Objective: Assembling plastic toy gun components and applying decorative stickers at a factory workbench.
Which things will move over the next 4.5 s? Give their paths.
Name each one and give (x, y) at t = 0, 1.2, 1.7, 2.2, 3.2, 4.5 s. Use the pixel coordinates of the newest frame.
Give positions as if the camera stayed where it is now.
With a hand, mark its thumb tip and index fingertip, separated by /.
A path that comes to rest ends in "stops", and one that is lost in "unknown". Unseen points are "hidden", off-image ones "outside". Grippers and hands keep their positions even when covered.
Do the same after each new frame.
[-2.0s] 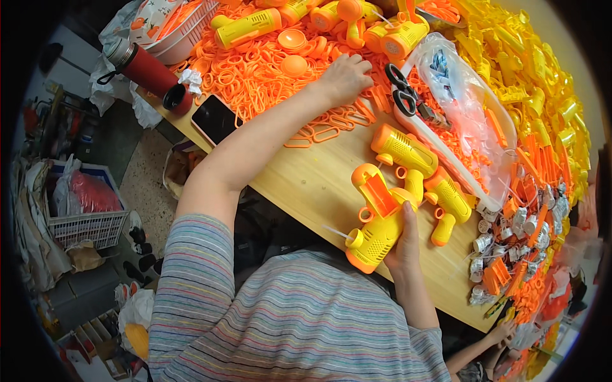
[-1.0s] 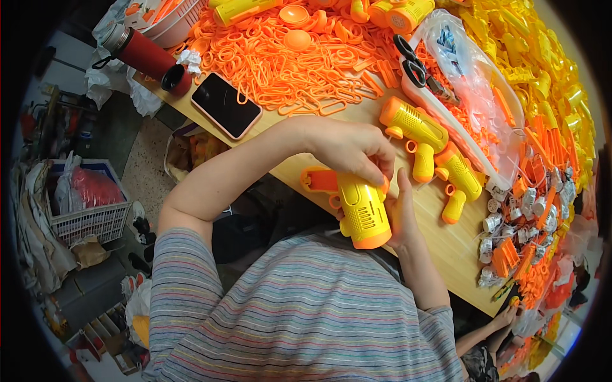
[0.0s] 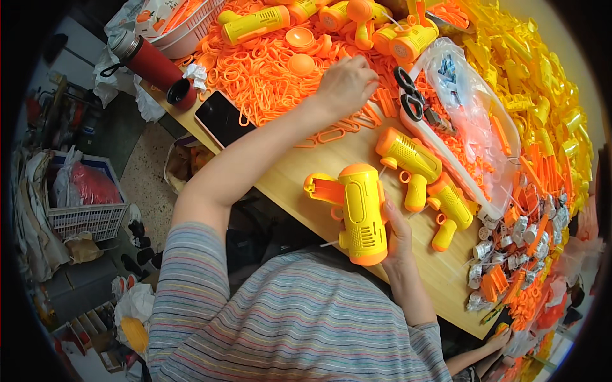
yellow and orange toy gun: (363, 214) (409, 207) (410, 211) (403, 216) (407, 235) (325, 156)
round orange ring cap: hidden (353, 195) (363, 200) (372, 213) (372, 238) (305, 180)
left hand: (374, 89)/(372, 85) (343, 184)/(346, 169) (355, 192)/(355, 168) (362, 208)/(373, 200) (380, 273)/(380, 218) (287, 142)/(301, 147)
right hand: (390, 201)/(361, 184) (417, 207)/(411, 179) (417, 213)/(411, 182) (413, 217)/(396, 185) (409, 237)/(412, 207) (388, 160)/(415, 133)

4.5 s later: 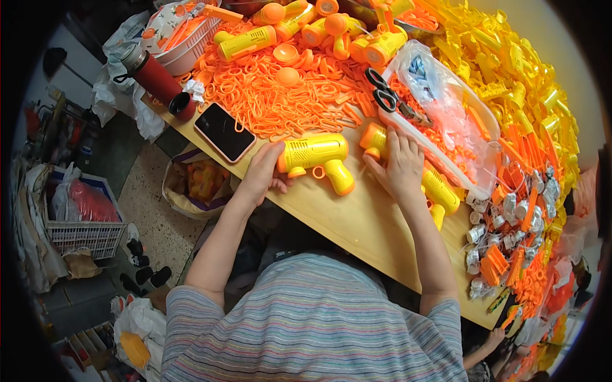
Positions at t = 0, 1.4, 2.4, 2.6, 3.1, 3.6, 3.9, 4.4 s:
yellow and orange toy gun: (314, 152) (331, 162) stops
yellow and orange toy gun: (391, 149) (396, 176) stops
round orange ring cap: (296, 174) (313, 185) stops
orange oval plastic frame: hidden hidden hidden hidden (268, 100) (274, 118) (276, 121) (279, 128)
left hand: (279, 143)/(292, 149) (284, 105)/(283, 97) (272, 90)/(268, 87) (273, 86)/(270, 81) (273, 99)/(269, 97) (276, 121)/(277, 113) (278, 126)/(278, 116) (278, 131)/(279, 122)
right hand: (372, 155)/(394, 128) (427, 77)/(431, 77) (434, 75)/(435, 80) (433, 74)/(435, 78) (437, 82)/(431, 75) (432, 82)/(430, 86) (433, 83)/(430, 92) (438, 79)/(439, 78)

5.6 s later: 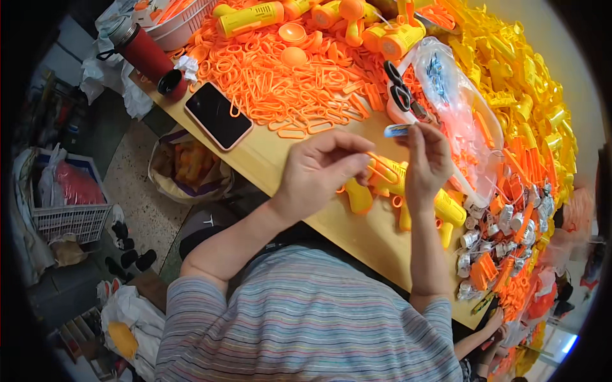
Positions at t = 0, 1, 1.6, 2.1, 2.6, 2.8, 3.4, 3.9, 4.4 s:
yellow and orange toy gun: (346, 172) (346, 172) (346, 172) (346, 172) (346, 172) (346, 172) (339, 165) (322, 165) (319, 168)
orange oval plastic frame: (382, 169) (359, 179) (357, 179) (359, 180) (359, 183) (363, 181) (345, 161) (334, 168) (329, 172)
blue oval logo label: (397, 131) (358, 178) (357, 179) (360, 180) (359, 183) (363, 181) (345, 161) (335, 168) (330, 171)
left hand: (360, 155)/(366, 145) (340, 166)/(351, 161) (338, 166)/(349, 162) (341, 169)/(351, 165) (342, 174)/(351, 165) (344, 172)/(349, 163) (343, 165)/(347, 140) (325, 171)/(329, 158) (324, 175)/(330, 163)
right hand: (415, 129)/(415, 123) (376, 182)/(378, 171) (378, 182)/(376, 171) (384, 182)/(375, 170) (381, 186)/(381, 174) (380, 190)/(391, 179) (370, 177)/(378, 156) (349, 182)/(352, 160) (347, 166)/(349, 154)

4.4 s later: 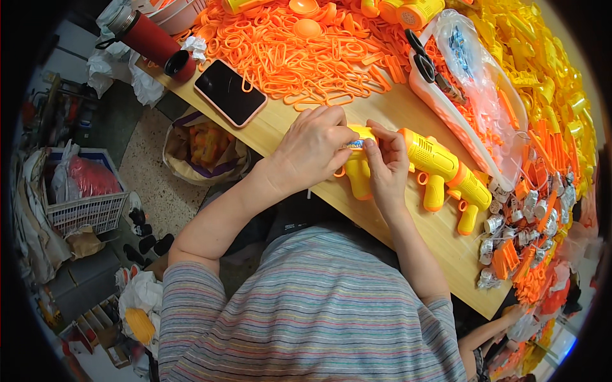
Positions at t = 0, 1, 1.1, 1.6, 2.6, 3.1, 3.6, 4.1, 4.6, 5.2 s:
yellow and orange toy gun: (340, 141) (332, 142) (333, 139) (324, 137) stops
yellow and orange toy gun: (429, 155) (429, 155) (430, 154) (408, 143) stops
orange oval plastic frame: (352, 144) (346, 144) (346, 141) (341, 137) stops
blue oval logo label: (354, 144) (346, 144) (348, 141) (341, 137) stops
orange oval plastic frame: hidden hidden hidden (340, 99) (363, 72) (444, 108) (423, 133) (422, 140) (426, 145) (421, 151)
blue oval logo label: hidden hidden hidden hidden hidden (447, 96) (423, 134) (419, 139) (426, 145) (421, 152)
left hand: (346, 150)/(352, 137) (336, 158)/(344, 122) (332, 136)/(338, 111) (330, 99)/(326, 94) (350, 77)/(356, 66) (423, 100)/(431, 91) (407, 122)/(414, 116) (407, 129)/(414, 120) (412, 137)/(418, 131) (410, 143)/(414, 137)
right hand: (370, 141)/(372, 128) (373, 142)/(380, 131) (387, 156)/(400, 137) (404, 153)/(420, 129) (471, 54)/(473, 50) (462, 99)/(462, 101) (438, 139)/(440, 136) (434, 141)/(431, 139) (447, 149)/(432, 141) (440, 157)/(441, 144)

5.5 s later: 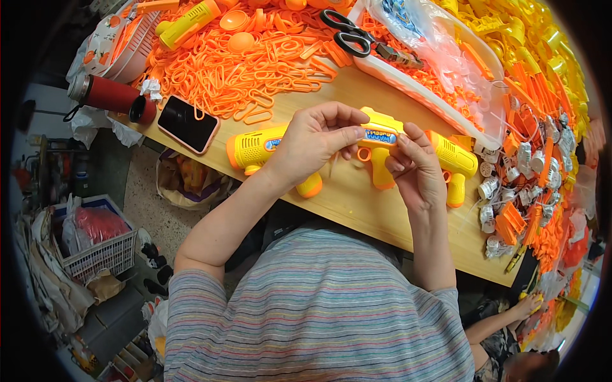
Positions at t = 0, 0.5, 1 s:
orange oval plastic frame: (381, 137) (389, 127) (381, 119)
blue oval logo label: (381, 137) (389, 127) (380, 119)
left hand: (361, 130)/(367, 123) (374, 125)/(376, 123) (379, 130)/(380, 118)
right hand: (403, 136)/(404, 123) (405, 145)/(424, 137) (392, 147)/(417, 128)

